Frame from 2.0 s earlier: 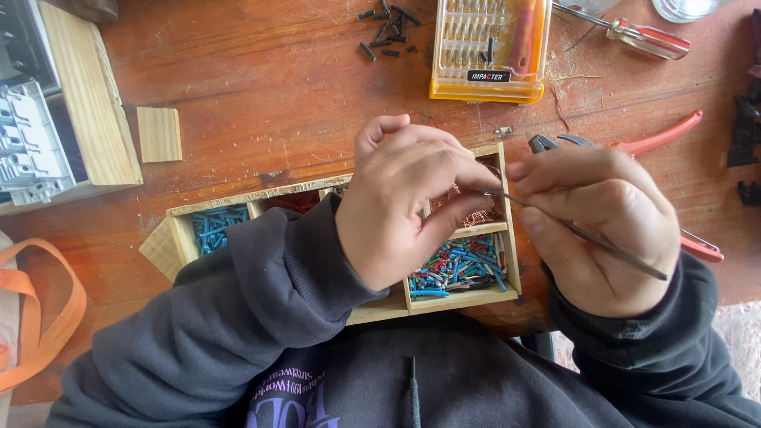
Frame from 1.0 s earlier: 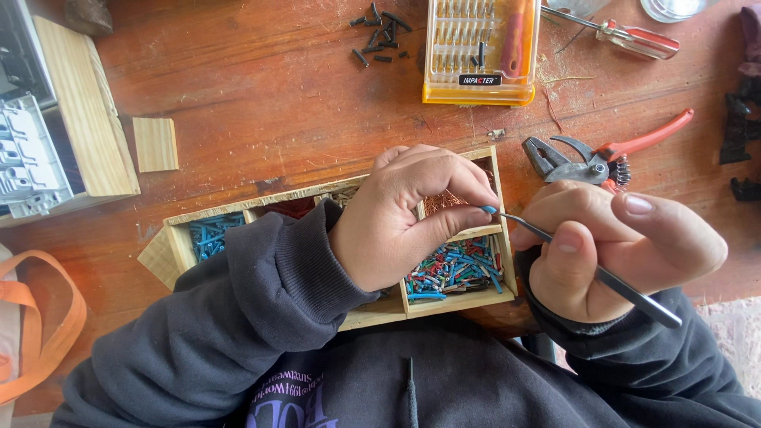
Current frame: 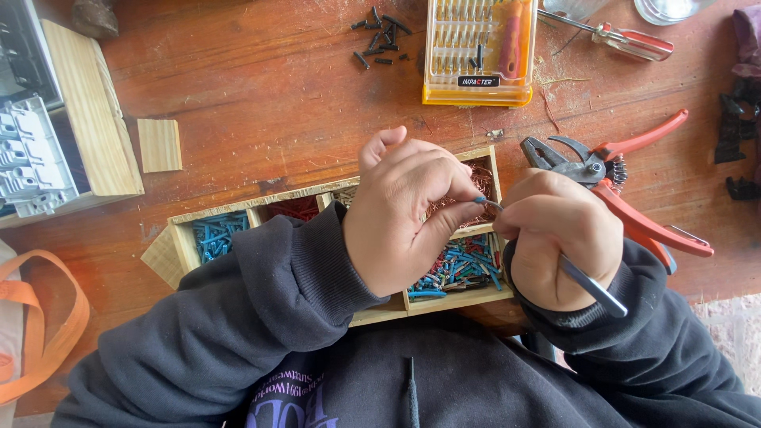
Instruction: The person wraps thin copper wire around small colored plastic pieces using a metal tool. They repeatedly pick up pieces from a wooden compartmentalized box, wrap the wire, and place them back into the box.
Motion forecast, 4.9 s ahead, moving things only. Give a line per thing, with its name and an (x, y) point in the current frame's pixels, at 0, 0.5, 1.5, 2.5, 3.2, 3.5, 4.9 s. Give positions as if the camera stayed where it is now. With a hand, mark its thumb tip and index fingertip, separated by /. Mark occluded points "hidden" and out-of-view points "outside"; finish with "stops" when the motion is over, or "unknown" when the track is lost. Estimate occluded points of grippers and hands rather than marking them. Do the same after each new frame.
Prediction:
metal tweezers: (564, 260) (563, 259) (579, 213) (591, 284) (586, 278) (588, 279) (562, 275)
short blue insulated wire piece: (480, 201) (477, 205) hidden (495, 220) (494, 219) (494, 217) hidden
left hand: (484, 203)/(466, 211) (476, 198)/(468, 205) (487, 202)/(477, 205) (494, 217)/(495, 221) (497, 218)/(488, 223) (496, 218)/(488, 222) (487, 205)/(485, 213)
right hand: (550, 219)/(532, 200) (523, 205)/(500, 233) (533, 204)/(511, 228) (565, 229)/(551, 256) (552, 218)/(538, 246) (545, 218)/(535, 244) (518, 214)/(498, 239)

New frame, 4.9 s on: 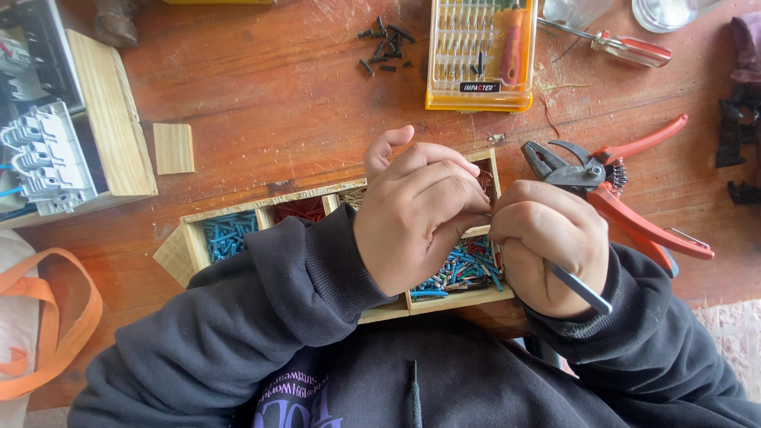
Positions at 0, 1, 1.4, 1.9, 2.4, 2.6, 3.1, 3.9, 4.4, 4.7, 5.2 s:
metal tweezers: (559, 272) (535, 231) (534, 242) (503, 264) (512, 269) (511, 271) (511, 267) (511, 218) (519, 215) (532, 237) (538, 256)
short blue insulated wire piece: hidden (470, 185) (476, 194) (474, 200) hidden hidden hidden (455, 175) (460, 176) stops
left hand: (486, 204)/(485, 213) (463, 175)/(484, 174) (470, 184)/(485, 179) (473, 194)/(464, 206) (475, 207)/(459, 218) (475, 206)/(454, 226) (454, 174)/(427, 204) (447, 171)/(437, 181) (447, 177)/(448, 174) stops
right hand: (516, 213)/(496, 238) (470, 205)/(473, 180) (467, 202)/(480, 206) (464, 214)/(477, 206) (475, 211)/(480, 215) (475, 224)/(479, 225) (479, 215)/(497, 230) (494, 189)/(513, 193) (503, 184)/(501, 178) (520, 213)/(536, 219) (512, 235)/(514, 232)

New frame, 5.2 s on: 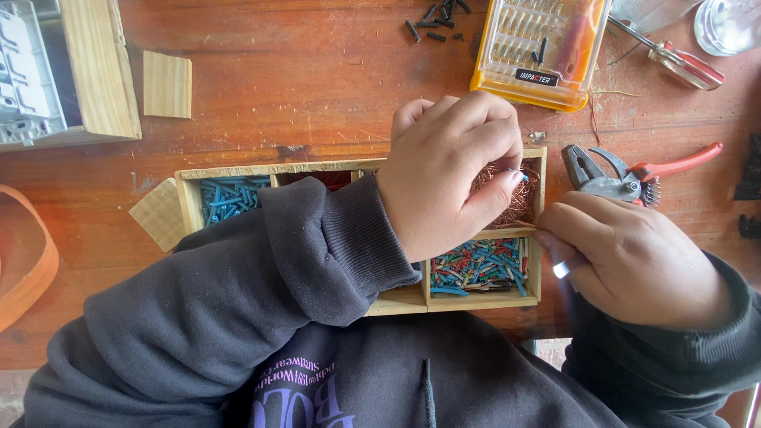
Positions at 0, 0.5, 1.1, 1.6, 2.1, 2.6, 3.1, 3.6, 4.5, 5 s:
metal tweezers: (568, 265) (572, 236) (652, 224) (614, 205) (609, 204) (610, 207) (611, 208) (611, 212) (586, 219) (591, 215)
short blue insulated wire piece: (522, 177) (519, 180) (528, 188) (523, 193) (523, 195) (523, 196) (518, 195) (513, 193) (511, 199) (513, 201)
left hand: (511, 172)/(503, 171) (505, 181)/(507, 170) (516, 188)/(522, 184) (515, 192)/(506, 191) (512, 196)/(504, 194) (515, 195)/(504, 195) (526, 205)/(516, 196) (510, 200)/(512, 193) (514, 205)/(510, 196) (510, 203)/(510, 199)
right hand: (545, 240)/(545, 237) (533, 235)/(562, 221) (679, 204)/(600, 194) (557, 204)/(560, 190) (559, 202)/(573, 193) (557, 199)/(578, 196) (560, 199)/(584, 200) (561, 205)/(584, 205) (535, 205)/(546, 203) (546, 209)/(557, 209)

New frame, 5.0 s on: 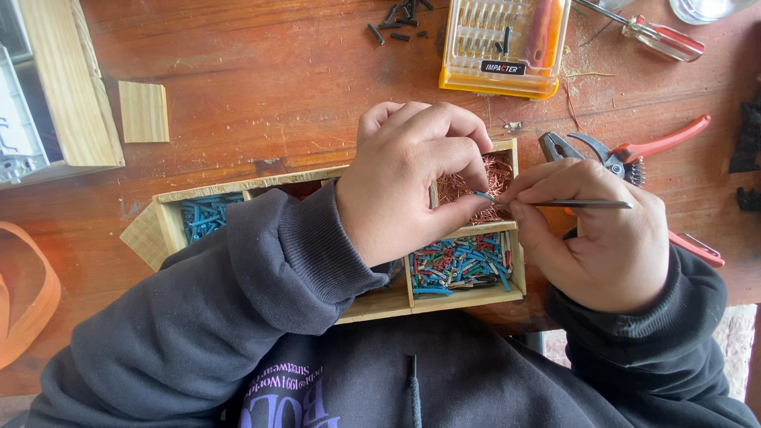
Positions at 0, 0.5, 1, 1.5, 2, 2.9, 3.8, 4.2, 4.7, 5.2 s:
metal tweezers: (564, 203) (556, 209) (560, 208) (570, 212) (553, 219) (556, 221) (570, 222) (592, 229) (594, 225) (580, 224)
right hand: (519, 200)/(529, 200) (510, 204)/(517, 202) (509, 196)/(518, 196) (528, 200)/(535, 204) (498, 206)/(513, 204) (511, 206)/(521, 211) (524, 212)/(520, 202) (541, 214)/(544, 211) (540, 213)/(566, 213) (530, 210)/(550, 218)

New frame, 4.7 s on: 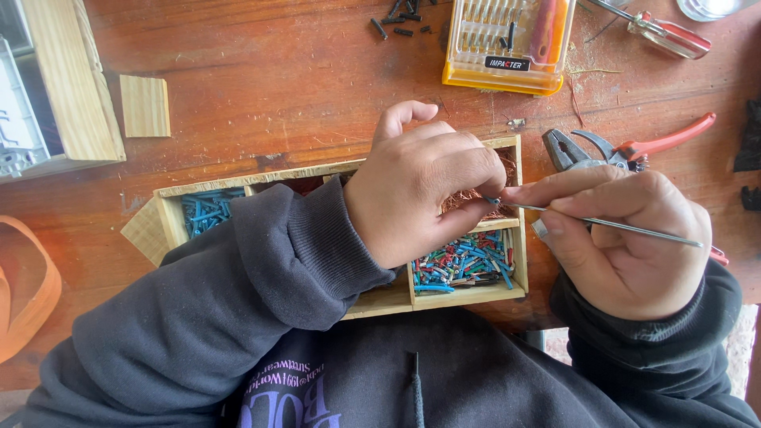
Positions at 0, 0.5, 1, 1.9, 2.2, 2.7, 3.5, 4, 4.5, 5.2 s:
metal tweezers: (598, 222) (584, 222) (564, 235) (586, 199) (567, 214) (575, 220) (548, 199) (511, 269) (429, 304) (423, 310)
short blue insulated wire piece: (492, 200) (490, 201) (489, 202) (485, 195) (484, 192) (492, 188) (250, 238) (236, 227) hidden hidden
left hand: (486, 198)/(493, 198) (483, 198)/(481, 199) (493, 191)/(490, 196) (493, 175)/(481, 189) (495, 176)/(468, 187) (494, 176)/(477, 186) (237, 238)/(245, 239) (222, 223)/(222, 235) (217, 221)/(213, 225) (181, 225)/(203, 240)
right hand: (544, 210)/(569, 210) (533, 207)/(554, 215) (517, 209)/(531, 217) (546, 189)/(570, 181) (523, 202)/(555, 195) (529, 205)/(555, 205) (507, 187)/(520, 187) (471, 255)/(475, 250) (400, 294)/(391, 284) (395, 296)/(386, 289)

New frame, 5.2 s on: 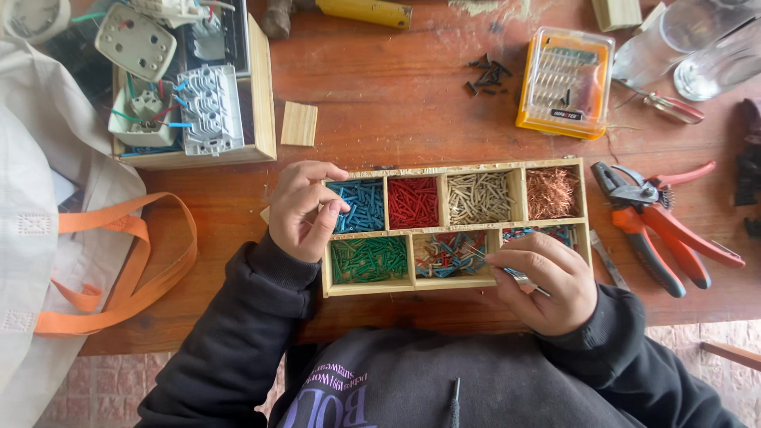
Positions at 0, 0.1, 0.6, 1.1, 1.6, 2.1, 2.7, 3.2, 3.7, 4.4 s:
metal tweezers: (518, 276) (515, 272) (496, 264) (512, 274) (508, 279) (495, 258) (457, 252) (456, 249) (504, 263) (527, 267)
left hand: (336, 200)/(339, 218) (334, 200)/(339, 219) (337, 205)/(346, 217) (329, 201)/(342, 218) (332, 194)/(346, 212) (335, 194)/(345, 212) (338, 194)/(346, 212) (341, 197)/(349, 213) (347, 202)/(354, 215) (413, 226)/(411, 221)
right hand: (494, 266)/(487, 261) (496, 265)/(495, 256) (492, 266)/(490, 267) (499, 265)/(495, 259) (492, 266)/(481, 259) (489, 264)/(487, 246) (471, 254)/(469, 254) (472, 248)/(468, 250) (489, 256)/(480, 253) (545, 272)/(528, 274)

